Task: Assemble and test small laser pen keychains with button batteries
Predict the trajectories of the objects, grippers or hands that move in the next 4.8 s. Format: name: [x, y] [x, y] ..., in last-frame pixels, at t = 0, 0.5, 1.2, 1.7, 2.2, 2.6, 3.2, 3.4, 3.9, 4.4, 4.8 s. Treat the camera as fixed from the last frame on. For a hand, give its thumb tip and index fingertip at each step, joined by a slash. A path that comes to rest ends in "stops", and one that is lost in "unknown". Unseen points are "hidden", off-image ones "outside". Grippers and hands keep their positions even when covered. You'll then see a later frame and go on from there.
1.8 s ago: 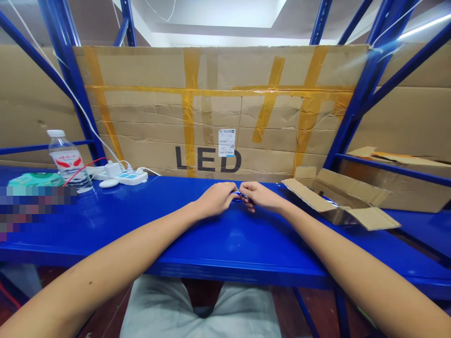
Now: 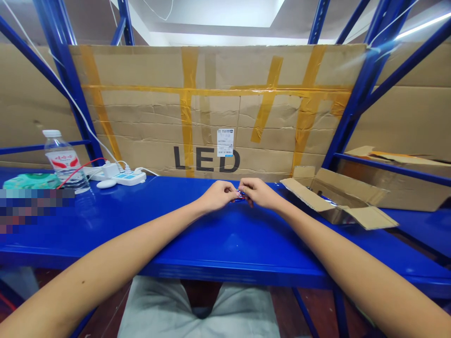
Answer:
left hand: [241, 193]/[235, 199] [234, 188]/[234, 190] [236, 192]/[234, 195] [233, 187]/[235, 191] [236, 190]/[233, 198] [236, 186]/[233, 191] [237, 191]/[234, 194] stops
right hand: [239, 188]/[243, 194] [235, 185]/[242, 191] [235, 185]/[243, 192] [234, 184]/[242, 190] [238, 185]/[243, 192] [236, 179]/[243, 185] [239, 190]/[241, 191] [240, 193]/[242, 194] [239, 189]/[239, 191] [238, 192]/[241, 195] [238, 191]/[242, 193]

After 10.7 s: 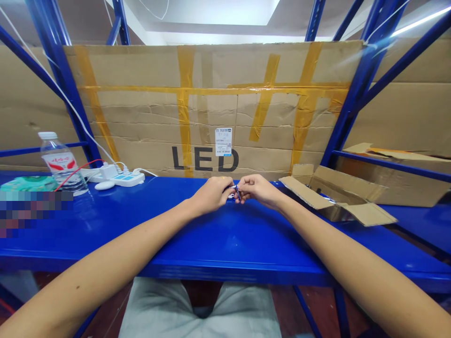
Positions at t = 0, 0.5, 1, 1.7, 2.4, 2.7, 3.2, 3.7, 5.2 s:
blue laser pen body: [233, 187] [231, 185] [231, 187] [232, 190] [252, 187] [258, 193] [230, 179] [235, 187] [239, 180]
pen end cap with blue carabiner: [239, 193] [236, 191] [264, 228] stops
silver button battery: hidden hidden hidden [242, 214] [242, 214] [236, 200] [226, 177] hidden hidden
left hand: [234, 189]/[234, 192] [232, 189]/[232, 186] [231, 188]/[233, 189] [232, 191]/[234, 191] [241, 214]/[246, 212] [241, 214]/[243, 219] [226, 175]/[228, 176] [231, 185]/[236, 186] [238, 185]/[239, 185]
right hand: [234, 188]/[240, 191] [232, 187]/[238, 189] [230, 188]/[235, 193] [231, 191]/[238, 197] [255, 182]/[260, 186] [257, 194]/[258, 199] [231, 178]/[230, 186] [235, 181]/[232, 189] [242, 181]/[236, 181]

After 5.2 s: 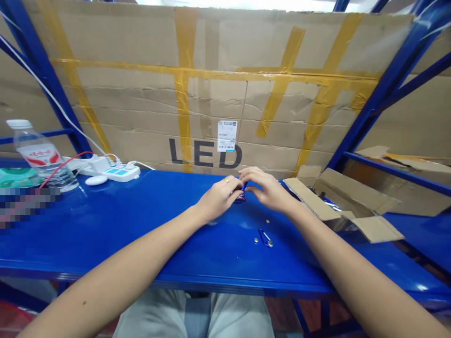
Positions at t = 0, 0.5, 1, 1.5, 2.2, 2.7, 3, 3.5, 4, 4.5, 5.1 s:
blue laser pen body: [244, 187] [248, 189] [249, 189] [248, 189] [247, 190] [256, 187] [247, 197] [247, 200] [249, 199] [254, 195] [251, 203]
silver button battery: [256, 240] [256, 240] [256, 240] [256, 240] [256, 240] [256, 240] [258, 239] [245, 202] [247, 198] hidden hidden
silver button battery: [268, 222] [268, 222] [268, 222] [268, 222] [268, 222] [268, 222] [268, 222] [268, 222] [268, 222] [269, 221] [249, 196]
left hand: [242, 192]/[243, 192] [245, 195]/[248, 195] [245, 195]/[247, 194] [246, 195]/[247, 196] [242, 192]/[245, 191] [249, 220]/[254, 220] [260, 242]/[260, 243] [244, 202]/[247, 204] [245, 200]/[248, 201] [267, 223]/[272, 225] [247, 195]/[250, 196]
right hand: [247, 188]/[240, 189] [250, 192]/[244, 190] [252, 190]/[246, 190] [251, 190]/[245, 191] [250, 192]/[247, 187] [254, 184]/[259, 183] [248, 200]/[246, 198] [247, 205]/[245, 203] [250, 203]/[247, 199] [258, 196]/[255, 194] [251, 201]/[250, 198]

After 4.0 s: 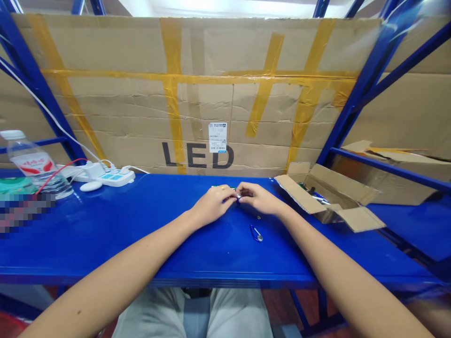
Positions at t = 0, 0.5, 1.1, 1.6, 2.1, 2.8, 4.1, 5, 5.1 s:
blue laser pen body: [239, 197] [244, 193] [241, 200] [243, 193] [245, 186] [238, 188] [237, 191] stops
pen end cap with blue carabiner: [256, 234] [256, 234] [256, 234] [257, 235] [244, 193] [233, 192] stops
silver button battery: [259, 217] [259, 217] [239, 194] hidden hidden hidden hidden hidden hidden
left hand: [235, 198]/[238, 199] [257, 219]/[262, 221] [236, 193]/[239, 194] [255, 229]/[258, 224] [243, 194]/[246, 192] [234, 191]/[234, 190] [234, 189]/[231, 195] [237, 191]/[233, 198] [237, 193]/[234, 199]
right hand: [240, 200]/[237, 197] [248, 193]/[245, 192] [241, 199]/[240, 196] [242, 194]/[241, 191] [243, 188]/[241, 185] [238, 190]/[238, 190] [241, 193]/[238, 193] [239, 194]/[240, 198] [238, 195]/[240, 199]

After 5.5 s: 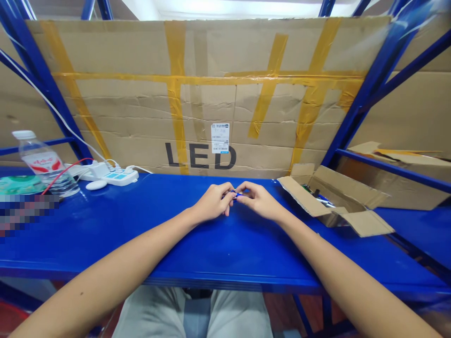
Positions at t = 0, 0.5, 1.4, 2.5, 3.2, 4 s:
right hand: [236, 199]/[239, 195] [241, 193]/[238, 195] [242, 196]/[242, 197] [238, 198]/[244, 199] [242, 196]/[241, 191] [243, 193]/[237, 194]

